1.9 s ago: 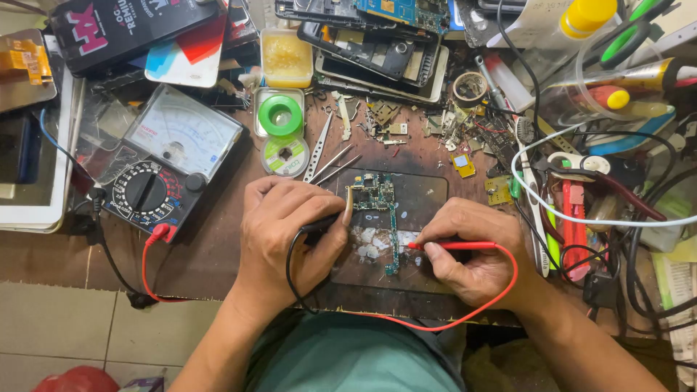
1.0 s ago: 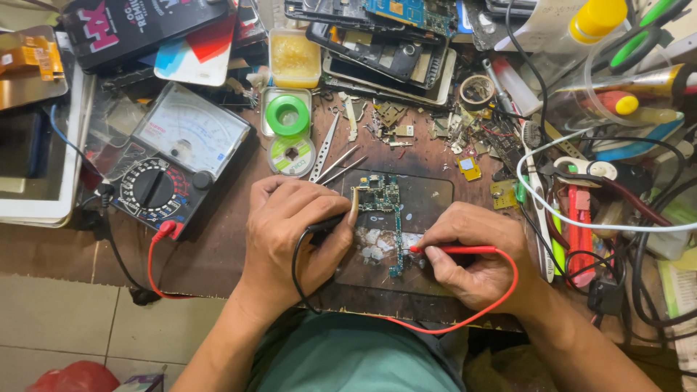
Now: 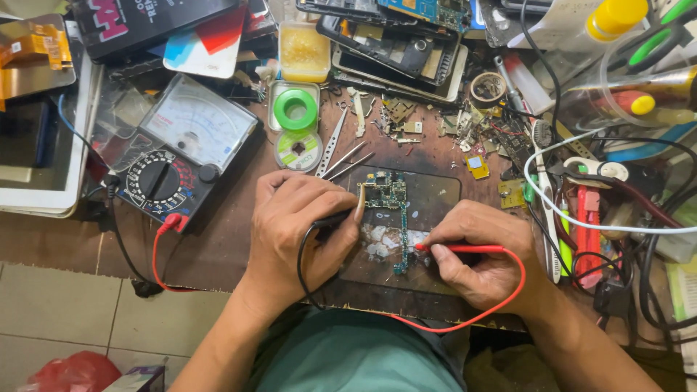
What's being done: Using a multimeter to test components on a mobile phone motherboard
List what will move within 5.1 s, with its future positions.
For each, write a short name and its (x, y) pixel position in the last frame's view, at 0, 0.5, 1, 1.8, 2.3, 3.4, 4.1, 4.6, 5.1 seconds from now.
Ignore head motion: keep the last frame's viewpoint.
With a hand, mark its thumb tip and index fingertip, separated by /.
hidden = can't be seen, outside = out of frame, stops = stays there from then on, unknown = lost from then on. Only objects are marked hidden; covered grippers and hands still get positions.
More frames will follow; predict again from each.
red multimeter probe: (460, 248) (462, 251) (461, 252) (460, 252) (460, 252) (461, 249) (461, 250) (463, 259) (456, 263)

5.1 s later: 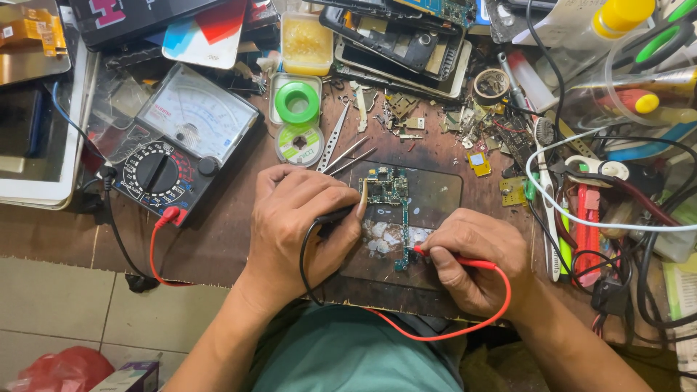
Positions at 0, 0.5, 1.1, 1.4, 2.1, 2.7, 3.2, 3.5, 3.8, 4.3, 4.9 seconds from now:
red multimeter probe: (457, 260) (455, 260) (457, 259) (468, 251) (459, 244) (458, 244) (459, 242) (459, 242) (459, 242) (459, 243) (454, 261)
right hand: (436, 249)/(426, 248) (434, 251)/(425, 251) (435, 250)/(425, 248) (448, 245)/(428, 232) (436, 241)/(428, 244) (436, 239)/(428, 245) (437, 236)/(428, 240) (436, 236)/(427, 240) (436, 236)/(427, 240) (434, 236)/(429, 241) (429, 261)/(421, 262)

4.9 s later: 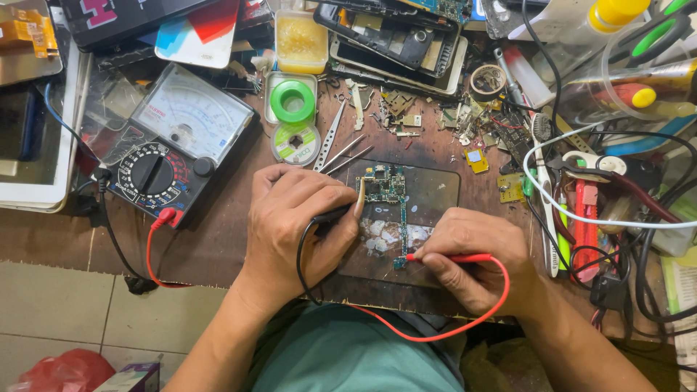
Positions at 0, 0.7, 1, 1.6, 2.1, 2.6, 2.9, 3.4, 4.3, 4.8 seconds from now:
red multimeter probe: (452, 258) (448, 260) (448, 259) (447, 260) (447, 257) (446, 258) (445, 258) (445, 258) (445, 182) (449, 180)
right hand: (427, 259)/(420, 260) (422, 261)/(416, 263) (423, 259)/(415, 260) (423, 258)/(416, 261) (421, 258)/(418, 263) (422, 258)/(415, 263) (423, 259)/(416, 263) (420, 259)/(415, 261) (419, 180)/(409, 181) (422, 177)/(413, 177)

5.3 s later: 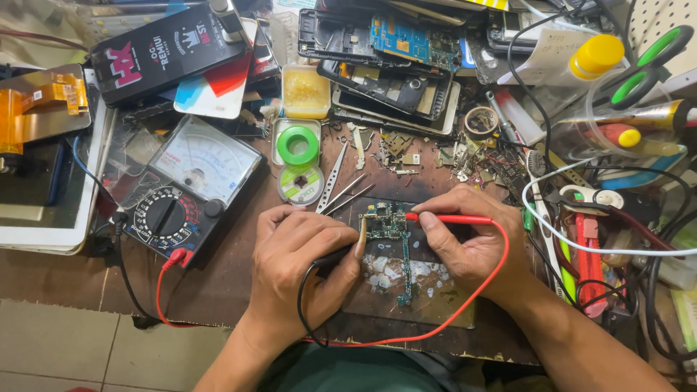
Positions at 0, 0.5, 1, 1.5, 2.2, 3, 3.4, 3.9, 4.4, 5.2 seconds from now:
red multimeter probe: (450, 219) (448, 219) (449, 222) (449, 223) (449, 224) (440, 233) stops
right hand: (423, 214)/(417, 215) (422, 215)/(415, 216) (424, 215)/(416, 217) (424, 216)/(416, 218) (423, 217)/(416, 219) (413, 230)/(404, 225) (415, 229)/(408, 226) (417, 232)/(411, 232) (410, 233)/(405, 230) (410, 232)/(404, 232)

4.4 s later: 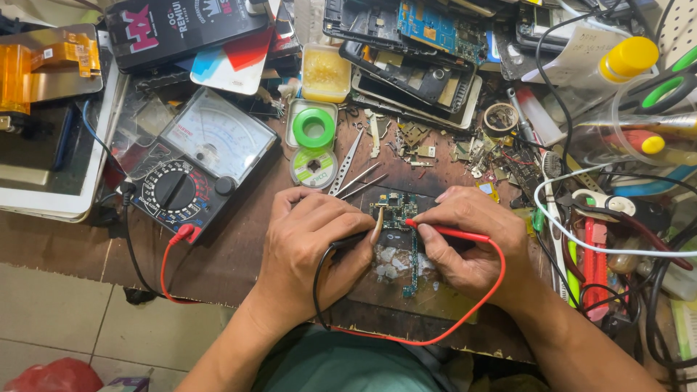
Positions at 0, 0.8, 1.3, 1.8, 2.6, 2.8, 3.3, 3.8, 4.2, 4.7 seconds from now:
black multimeter probe: (347, 241) (349, 240) (348, 241) (346, 242) (347, 242) (346, 242) (348, 242) (349, 249) (346, 252) (351, 257)
left hand: (377, 226)/(373, 232) (378, 223)/(371, 234) (378, 226)/(372, 233) (378, 228)/(373, 232) (377, 227)/(372, 233) (377, 227)/(372, 233) (378, 227)/(374, 233) (380, 234)/(376, 234) (378, 237)/(375, 237) (392, 237)/(385, 231)
right hand: (422, 225)/(416, 222) (422, 224)/(415, 224) (422, 225)/(417, 222) (421, 224)/(416, 224) (423, 225)/(418, 224) (423, 226)/(417, 222) (424, 225)/(420, 223) (431, 227)/(421, 224) (431, 227)/(417, 225) (436, 225)/(423, 221)

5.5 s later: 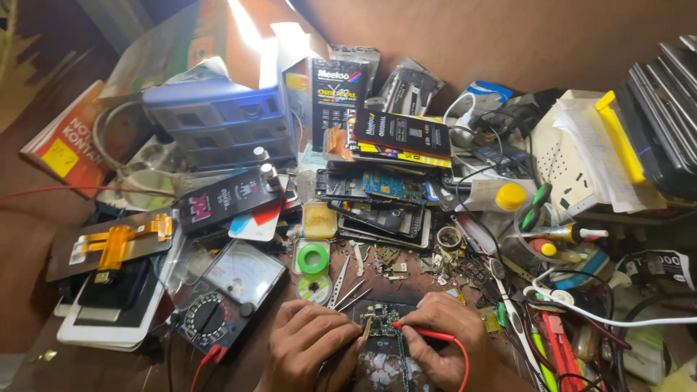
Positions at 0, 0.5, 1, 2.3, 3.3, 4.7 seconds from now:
black multimeter probe: (339, 353) (338, 356) (343, 353) (331, 333) (340, 345) (342, 344)
left hand: (367, 336)/(358, 333) (366, 340)/(360, 337) (367, 337)/(361, 334) (355, 320)/(353, 320) (366, 332)/(361, 335) (367, 331)/(362, 336)

